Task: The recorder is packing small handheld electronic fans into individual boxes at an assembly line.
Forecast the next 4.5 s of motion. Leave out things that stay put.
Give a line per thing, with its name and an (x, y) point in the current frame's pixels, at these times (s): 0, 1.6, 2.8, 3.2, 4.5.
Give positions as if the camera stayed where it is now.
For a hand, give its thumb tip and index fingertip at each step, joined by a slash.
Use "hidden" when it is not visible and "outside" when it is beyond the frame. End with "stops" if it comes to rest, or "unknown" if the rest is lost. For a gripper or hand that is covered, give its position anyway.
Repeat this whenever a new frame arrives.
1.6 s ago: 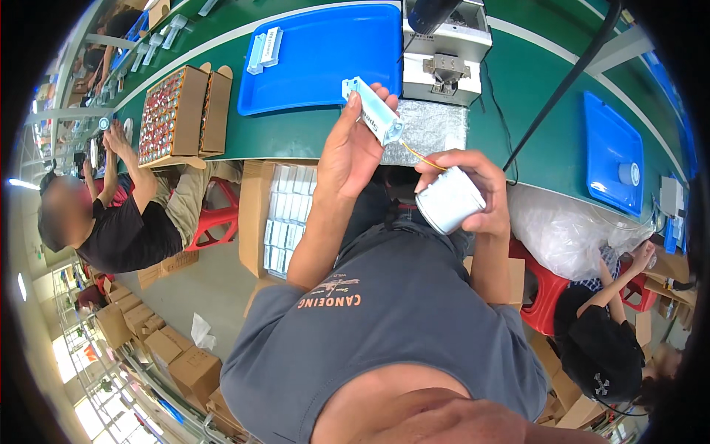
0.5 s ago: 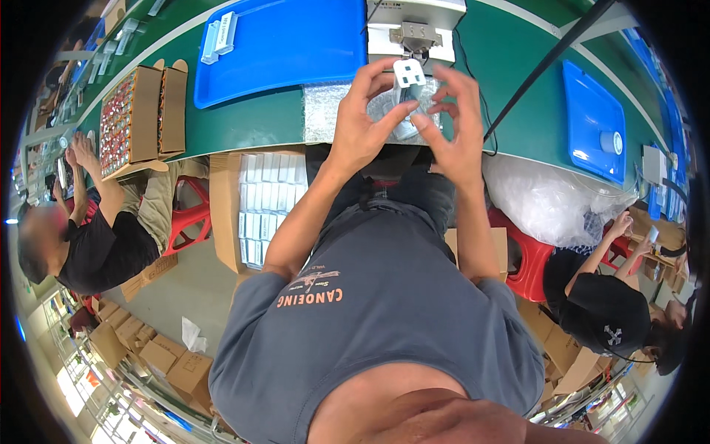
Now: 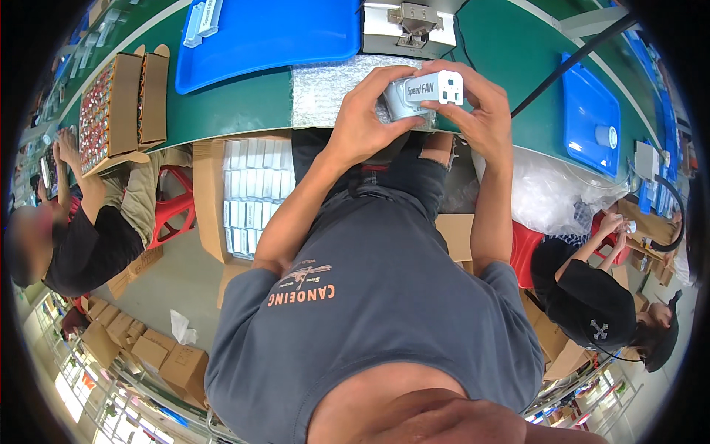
light blue fan handle: (430, 89) (430, 74) (455, 147) (319, 32) outside
round light blue fan head with wire: (402, 102) (404, 100) (390, 160) (250, 63) hidden
left hand: (420, 120)/(412, 73) (425, 105)/(415, 71) (412, 134)/(422, 141) (212, 82)/(240, 76) (211, 103)/(209, 108)
right hand: (430, 103)/(428, 70) (412, 105)/(425, 83) (493, 135)/(469, 123) outside/(333, 23) outside

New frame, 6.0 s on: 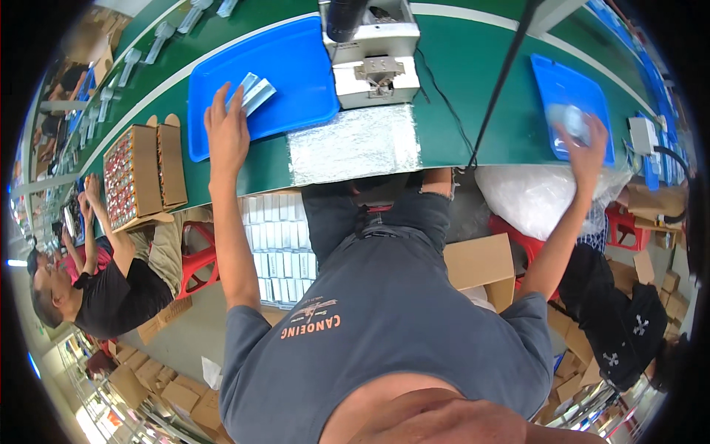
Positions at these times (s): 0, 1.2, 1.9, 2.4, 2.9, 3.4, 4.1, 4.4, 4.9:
light blue fan handle: (244, 88) (326, 136) (325, 133) (369, 126) (392, 135) (391, 132) (383, 124) (314, 139) (281, 27)
round light blue fan head with wire: (575, 124) (390, 216) (389, 186) (378, 144) (378, 144) (379, 144) (376, 141) (359, 177) (295, 55)
round light blue fan head with wire: (560, 117) (466, 120) stops
left hand: (238, 108)/(241, 86) (336, 131)/(351, 124) (352, 140)/(351, 123) (389, 140)/(362, 107) (401, 158)/(379, 116) (404, 157)/(386, 125) (397, 151)/(375, 122) (353, 170)/(349, 133) (303, 33)/(267, 40)
right hand: (557, 125)/(578, 112) (402, 237)/(387, 214) (396, 208)/(375, 182) (392, 161)/(404, 139) (397, 140)/(399, 109) (394, 141)/(394, 112) (411, 142)/(418, 145) (395, 172)/(393, 186) (492, 108)/(501, 92)

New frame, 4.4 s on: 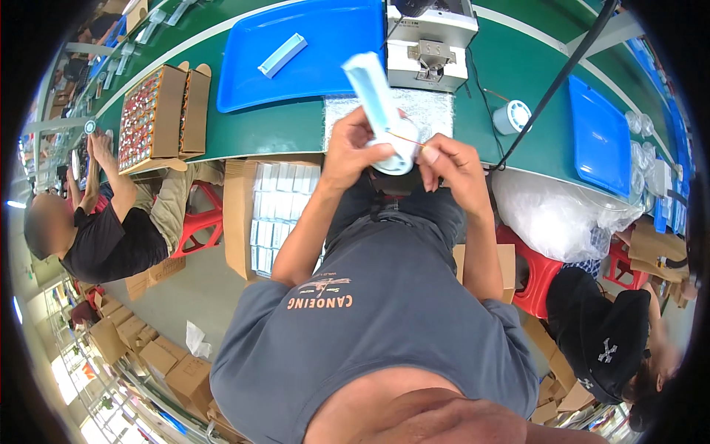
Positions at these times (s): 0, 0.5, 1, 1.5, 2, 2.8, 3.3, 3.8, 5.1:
light blue fan handle: (371, 93) outside outside stops
round light blue fan head with wire: (395, 149) (347, 23) stops
light blue fan handle: (282, 55) (282, 55) (277, 47) (308, 79) (332, 83) (419, 101) (426, 110) (424, 99) (268, 49)
round light blue fan head with wire: (511, 118) (511, 118) (553, 191) (399, 139) (404, 138) (406, 125) (401, 121) (402, 123) (324, 103)
left hand: (391, 140)/(391, 105) (357, 6)/(317, 7) (292, 59)/(284, 47) (333, 73)/(337, 64) (368, 83)/(348, 69) (431, 127)/(405, 89) (425, 138)/(412, 97) (422, 137)/(409, 101) (279, 77)/(325, 69)
right hand: (430, 152)/(426, 166) (529, 112)/(538, 100) (570, 220)/(574, 157) (392, 138)/(397, 116) (397, 138)/(402, 118) (422, 127)/(439, 85) (431, 120)/(430, 93) (427, 110)/(433, 83) (626, 177)/(611, 173)

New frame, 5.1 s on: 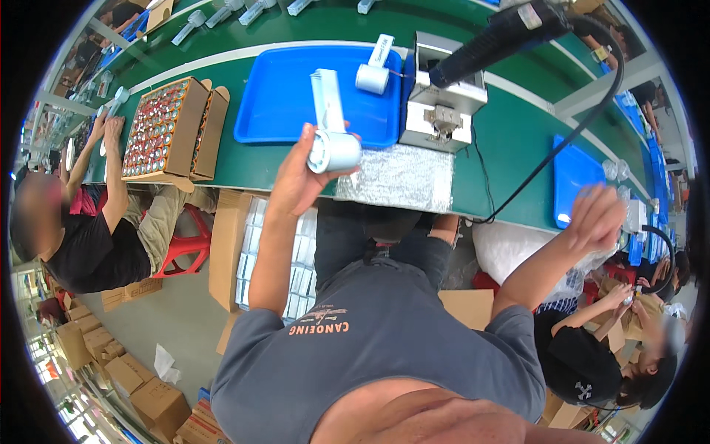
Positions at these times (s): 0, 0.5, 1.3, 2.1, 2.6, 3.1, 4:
light blue fan handle: (380, 51) (380, 51) outside hidden hidden hidden hidden
round light blue fan head with wire: (372, 79) (372, 79) outside hidden hidden hidden hidden
light blue fan handle: (326, 102) (295, 106) (262, 96) (349, 53) outside outside hidden
round light blue fan head with wire: (333, 152) (314, 147) (281, 125) (319, 84) outside outside hidden
left hand: (304, 123)/(343, 121) (309, 141)/(306, 124) (275, 121)/(278, 109) (320, 75)/(335, 84) (289, 60)/(326, 68) (312, 72)/(334, 80) (182, 257)/(204, 250)
right hand: (598, 225)/(585, 224) (395, 48)/(372, 42) outside (373, 35)/(353, 34) outside outside (616, 132)/(602, 110)

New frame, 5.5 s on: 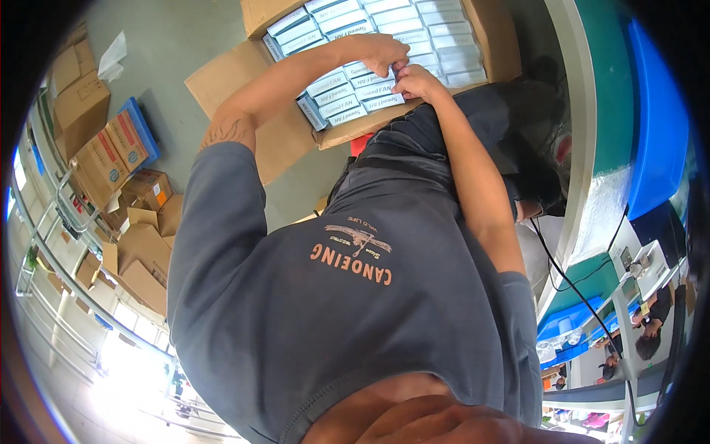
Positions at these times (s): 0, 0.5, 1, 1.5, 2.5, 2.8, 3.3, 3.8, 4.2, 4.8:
bunch of light blue fan handles: hidden hidden (367, 70) (401, 4) (655, 91) (656, 109) (670, 136) stops
bunch of light blue fan handles: (380, 94) (380, 94) (387, 93) (542, 122) (682, 161) (669, 165) (668, 178) stops
left hand: (382, 73)/(397, 65) (399, 77)/(400, 71) (397, 71)/(398, 64) outside unknown
right hand: (391, 90)/(393, 85) (390, 99)/(394, 88) (403, 97)/(411, 88) (563, 156)/(590, 154) (672, 167)/(667, 161) (668, 169)/(659, 158) (537, 139)/(527, 119) (375, 51)/(384, 39) (370, 53)/(381, 35) (379, 71)/(368, 47)

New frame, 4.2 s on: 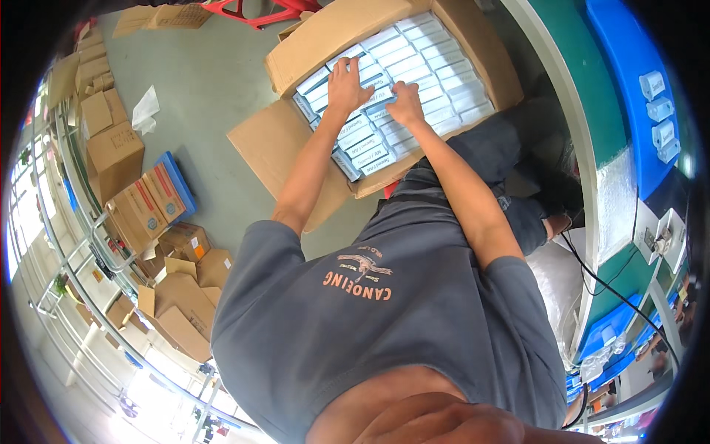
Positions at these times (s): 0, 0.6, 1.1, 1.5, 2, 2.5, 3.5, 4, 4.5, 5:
bunch of light blue fan handles: (385, 111) (385, 118) (388, 118) (404, 100) (657, 90) (642, 77) (651, 75) (651, 75) hidden hidden
light blue fan handle: hidden hidden hidden hidden hidden hidden hidden (418, 88) (398, 128) (392, 149)
left hand: (372, 89)/(358, 59) (372, 99)/(361, 66) (377, 101)/(360, 59) (366, 86)/(335, 63) unknown
right hand: (387, 106)/(394, 87) (398, 121)/(385, 100) (400, 124)/(392, 108) (410, 115)/(407, 100) unknown

